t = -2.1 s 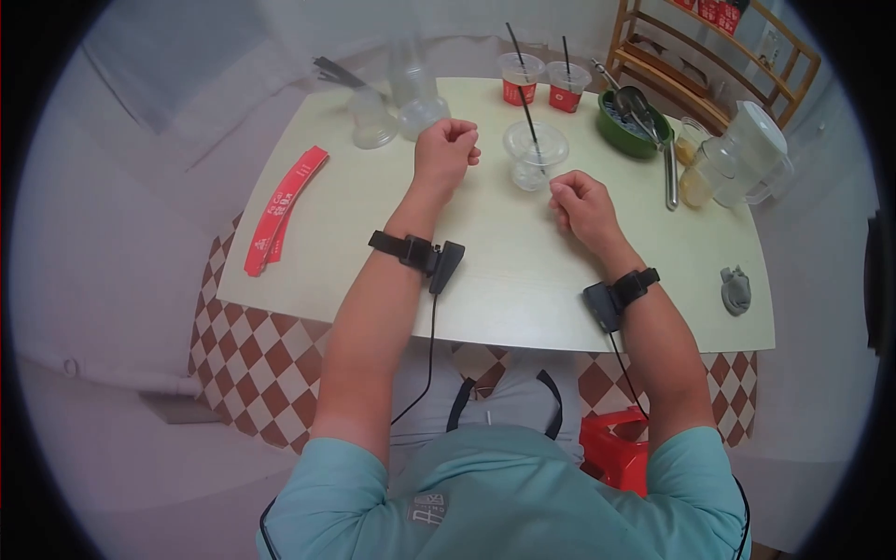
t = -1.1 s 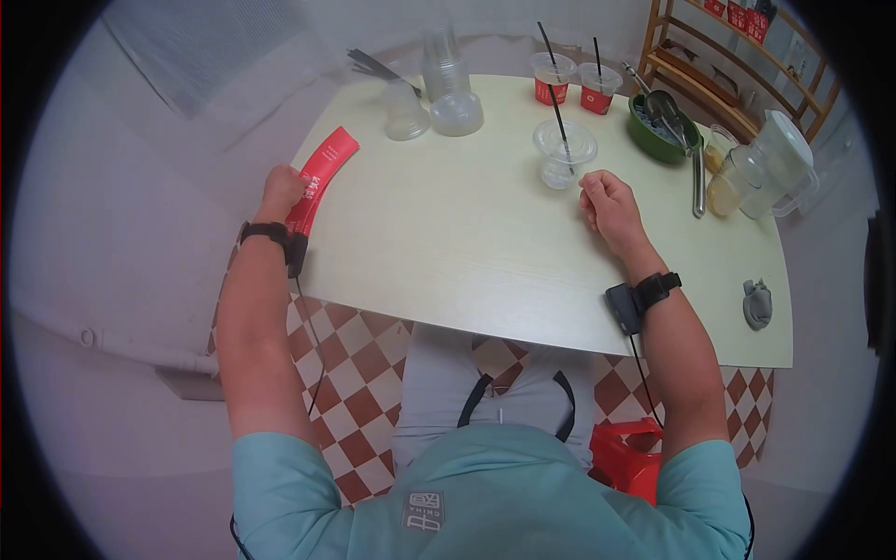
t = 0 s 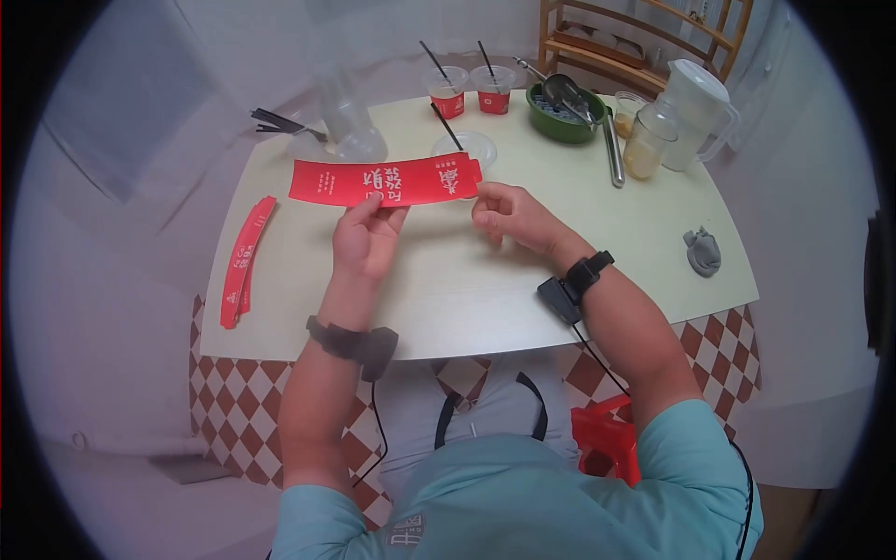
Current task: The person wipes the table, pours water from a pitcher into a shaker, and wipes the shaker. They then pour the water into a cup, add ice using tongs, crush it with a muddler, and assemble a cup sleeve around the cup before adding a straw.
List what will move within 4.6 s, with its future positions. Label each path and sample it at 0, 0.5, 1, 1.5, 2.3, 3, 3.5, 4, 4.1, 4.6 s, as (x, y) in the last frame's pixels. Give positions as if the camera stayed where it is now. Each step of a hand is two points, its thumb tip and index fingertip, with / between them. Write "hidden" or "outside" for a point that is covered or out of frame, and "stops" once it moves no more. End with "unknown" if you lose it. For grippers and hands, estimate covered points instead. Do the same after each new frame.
red paper cup sleeve: (385, 182) (416, 165) (421, 187) (427, 218) (439, 236) (444, 238) (445, 239) (395, 194) stops
left hand: (373, 192)/(375, 174) (391, 177)/(392, 163) (380, 161)/(400, 147) (421, 195)/(435, 188) (432, 206)/(445, 198) (442, 219)/(449, 215) (447, 222)/(453, 215) (387, 195)/(391, 180) (386, 203)/(393, 188) (416, 206)/(388, 159)
right hand: (474, 210)/(470, 207) (487, 184)/(483, 167) (496, 177)/(481, 178) (488, 194)/(471, 205) (463, 222)/(455, 221) (461, 228)/(460, 219) (460, 229)/(461, 221) (490, 179)/(488, 182) (495, 175)/(492, 179) (477, 190)/(497, 145)

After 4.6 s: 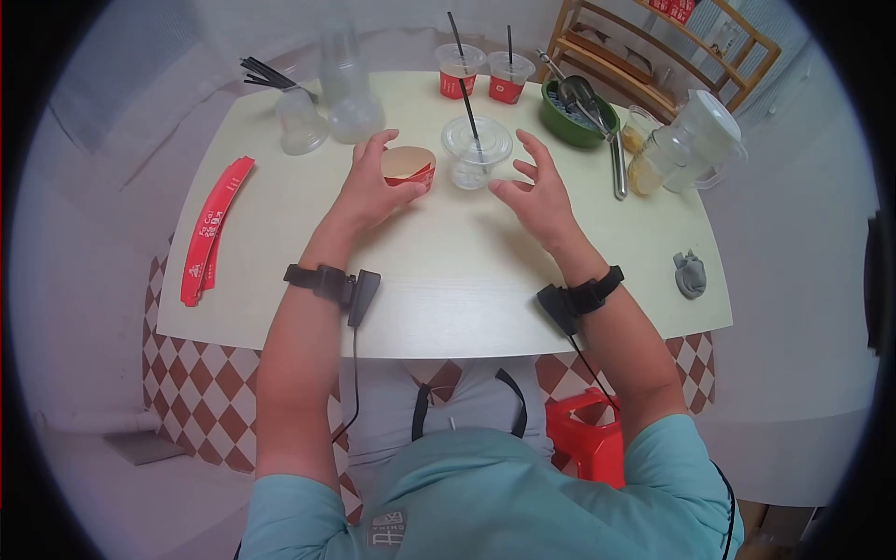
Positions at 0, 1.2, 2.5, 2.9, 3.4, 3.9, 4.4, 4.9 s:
clear lidded cup with black straw: (475, 151) (425, 157) (423, 106) (402, 80) stops
red paper cup sleeve: (409, 169) (421, 191) (428, 126) (412, 91) (405, 89) stops
clear plastic cup without lid: (300, 119) (300, 119) (300, 119) (300, 119) (300, 119) (300, 119) (298, 119) (285, 97)
left hand: (419, 189)/(394, 132) (421, 201)/(412, 137) (439, 132)/(411, 103) (410, 94)/(379, 88) (420, 102)/(391, 88) (323, 157)/(322, 162) (302, 106)/(271, 91) (281, 86)/(247, 78)
right hand: (492, 182)/(518, 138) (425, 184)/(438, 137) (524, 179)/(518, 180) stops

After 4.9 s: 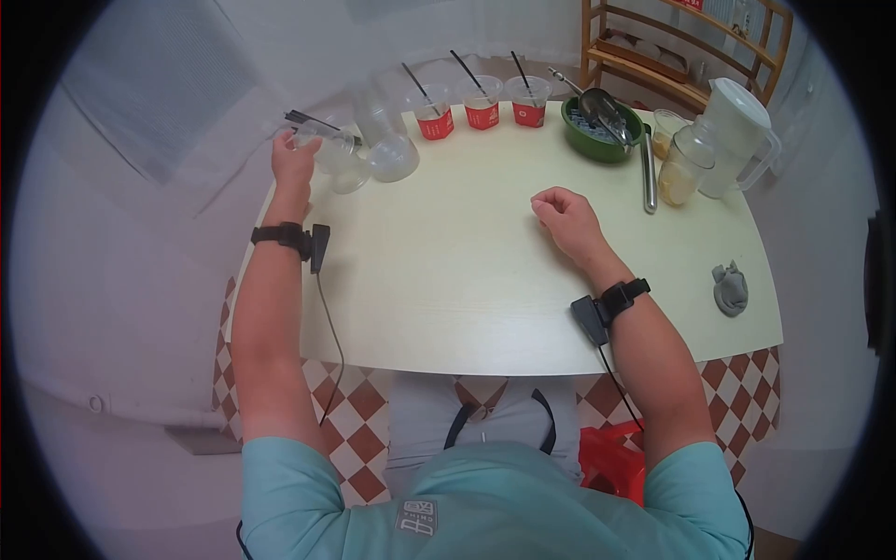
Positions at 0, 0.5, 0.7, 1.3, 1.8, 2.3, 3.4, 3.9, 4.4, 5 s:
clear plastic cup without lid: (325, 146) (448, 178) (499, 201) (481, 195) (467, 196) (475, 201) (479, 201) (485, 208) stops
metal tongs: (610, 126) (610, 126) (610, 126) (610, 126) (610, 126) (602, 124) (613, 114) (527, 183) (613, 126) (578, 122)
left hand: (318, 139)/(289, 132) (417, 191)/(421, 180) (491, 221)/(480, 189) (498, 220)/(490, 182) (474, 217)/(473, 180) (473, 237)/(479, 181) (476, 237)/(482, 182) stops
right hand: (535, 205)/(534, 207) (534, 209)/(530, 208) (534, 209)/(528, 208) (535, 207)/(529, 205) (566, 180)/(568, 174) (604, 130)/(626, 129) (627, 128)/(631, 130) (545, 197)/(552, 181) (626, 138)/(627, 139) (594, 140)/(591, 132)

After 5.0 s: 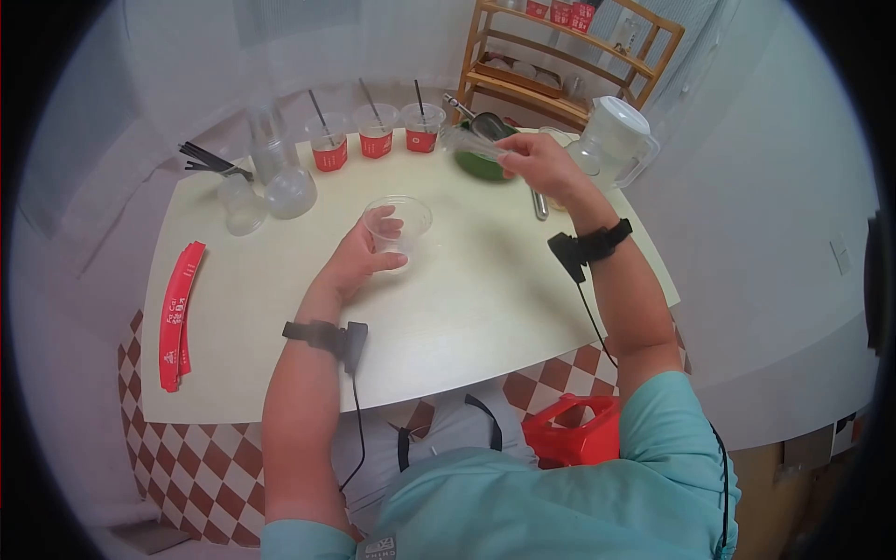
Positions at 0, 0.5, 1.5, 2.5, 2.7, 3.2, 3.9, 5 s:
metal tongs: (483, 147) (496, 148) (471, 156) (500, 145) (503, 142) (443, 201) (496, 152) (496, 167)
steel muddler with black tip: (539, 202) (539, 202) (539, 202) (539, 202) (539, 202) (539, 202) (539, 202) (508, 228)
right hand: (503, 163)/(497, 156) (507, 155)/(511, 156) (502, 172)/(495, 168) (510, 154)/(510, 161) (516, 151)/(514, 156) (481, 211)/(477, 201) (506, 143)/(511, 157) (503, 276)/(503, 259)

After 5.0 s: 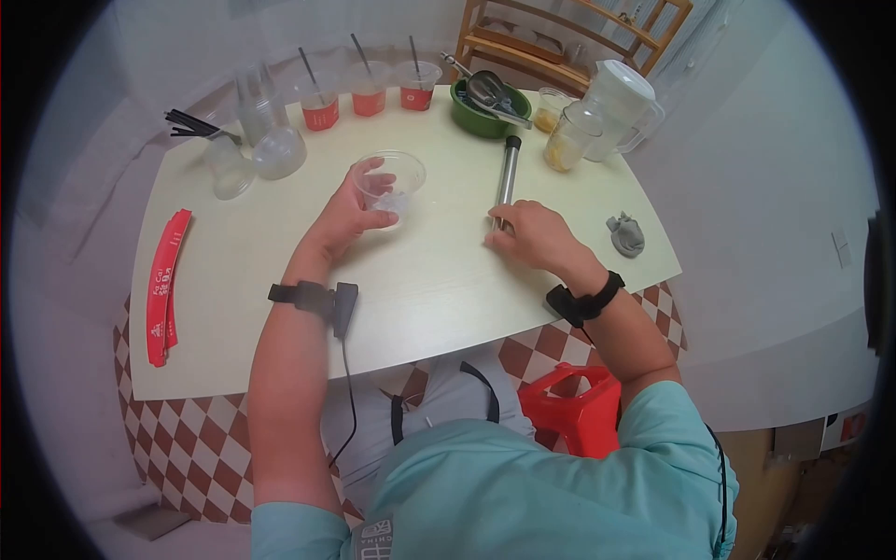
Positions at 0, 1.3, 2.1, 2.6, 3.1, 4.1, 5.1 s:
steel muddler with black tip: (507, 182) (424, 147) (393, 143) (400, 141) (389, 146) (403, 140) (411, 138)
left hand: (396, 220)/(383, 164) (386, 226)/(384, 166) (384, 220)/(385, 165) stops
right hand: (501, 234)/(501, 217) (438, 123)/(439, 117) (377, 140)/(395, 125) (398, 103)/(410, 111) (378, 128)/(394, 118) (385, 119)/(403, 111) (382, 122)/(398, 112)

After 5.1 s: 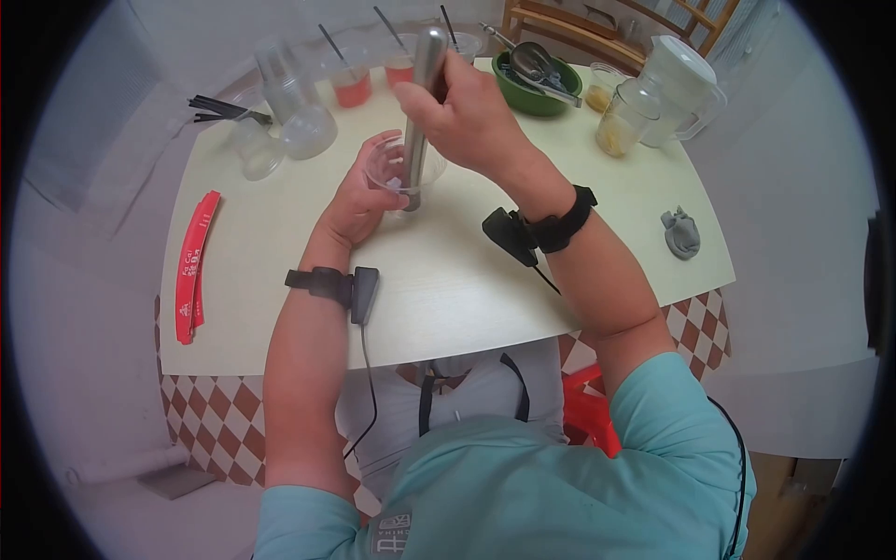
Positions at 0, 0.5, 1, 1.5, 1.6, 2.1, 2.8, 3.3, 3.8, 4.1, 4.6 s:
steel muddler with black tip: (421, 119) (423, 108) (591, 79) (621, 120) (610, 119) (582, 126) (581, 121) (590, 123) stops
right hand: (395, 100)/(418, 87) (403, 94)/(429, 85) (613, 30)/(667, 6) (626, 118)/(647, 110) (615, 128)/(633, 119) (578, 156)/(594, 150) (583, 153)/(592, 150) (597, 169)/(600, 164) (565, 208)/(567, 193) (545, 228)/(548, 207) (549, 214)/(554, 201)

